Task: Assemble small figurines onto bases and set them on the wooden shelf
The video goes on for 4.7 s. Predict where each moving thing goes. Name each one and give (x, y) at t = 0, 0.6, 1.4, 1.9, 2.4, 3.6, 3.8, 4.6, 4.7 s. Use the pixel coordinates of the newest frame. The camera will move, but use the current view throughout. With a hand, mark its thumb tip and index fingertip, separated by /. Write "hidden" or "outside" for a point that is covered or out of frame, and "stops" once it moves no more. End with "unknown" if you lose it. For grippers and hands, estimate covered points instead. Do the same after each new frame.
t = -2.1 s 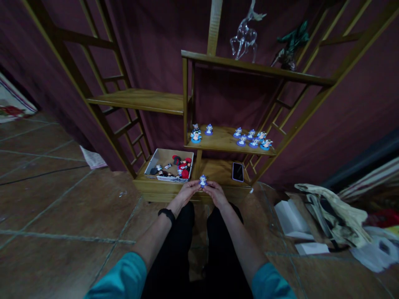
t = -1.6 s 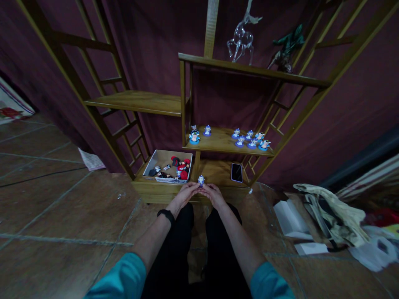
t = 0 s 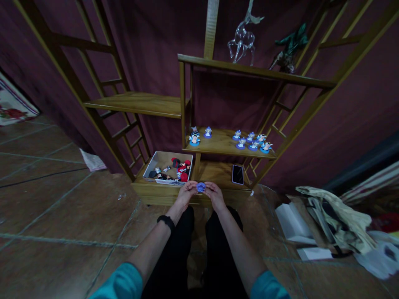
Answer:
right hand: (205, 188)/(206, 184) (204, 189)/(205, 186) (203, 190)/(203, 188) (203, 192)/(203, 190) (204, 191)/(205, 189) (203, 193)/(204, 188) stops

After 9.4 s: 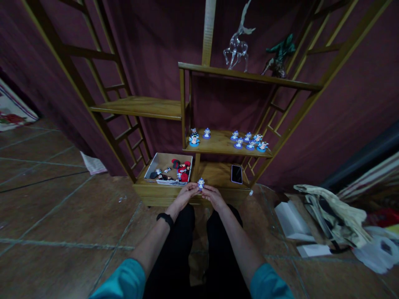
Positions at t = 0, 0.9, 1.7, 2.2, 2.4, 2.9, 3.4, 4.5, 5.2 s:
left hand: (199, 189)/(199, 187) (199, 189)/(199, 187) (198, 188)/(198, 188) (198, 187)/(197, 189) (198, 188)/(197, 188) (200, 192)/(198, 185) (201, 193)/(200, 186) (199, 197)/(201, 192) (201, 193)/(203, 188)

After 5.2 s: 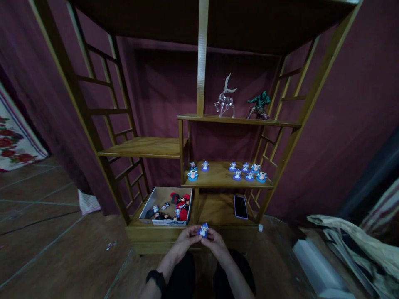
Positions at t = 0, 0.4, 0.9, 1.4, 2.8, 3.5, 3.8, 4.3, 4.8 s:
white and purple figurine on a purple base: (204, 230) (204, 232) (211, 219) (213, 182) (206, 175) stops
left hand: (203, 237)/(205, 229) (203, 238)/(205, 228) (201, 232)/(202, 227) (202, 234)/(203, 230) (202, 236)/(202, 232) (201, 237)/(203, 233) (201, 239)/(204, 234) (202, 240)/(204, 235) (178, 220)/(181, 217)
right hand: (201, 240)/(200, 230) (201, 241)/(201, 229) (208, 227)/(210, 219) (210, 189)/(212, 180) (204, 180)/(207, 175) (204, 181)/(208, 176) (204, 182)/(208, 176) (205, 182)/(207, 177) (204, 228)/(198, 226)

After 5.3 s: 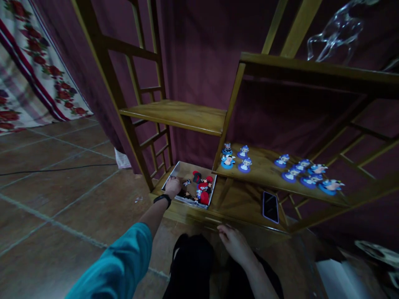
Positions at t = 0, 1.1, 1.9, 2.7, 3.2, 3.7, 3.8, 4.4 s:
small white and blue figurine: hidden (207, 201) (225, 219) (226, 218) (226, 217) (226, 217) (227, 218) (244, 225)
round purple base: hidden hidden hidden hidden hidden (195, 182) (195, 182) (222, 222)
left hand: (179, 186)/(180, 182) (206, 203)/(204, 196) (196, 189)/(200, 186) unknown
right hand: (224, 235)/(216, 230) (218, 225)/(218, 212) (229, 219)/(227, 216) (230, 218)/(229, 216) (230, 217)/(228, 216) (230, 217)/(229, 215) (231, 217)/(229, 216) (247, 224)/(245, 221)

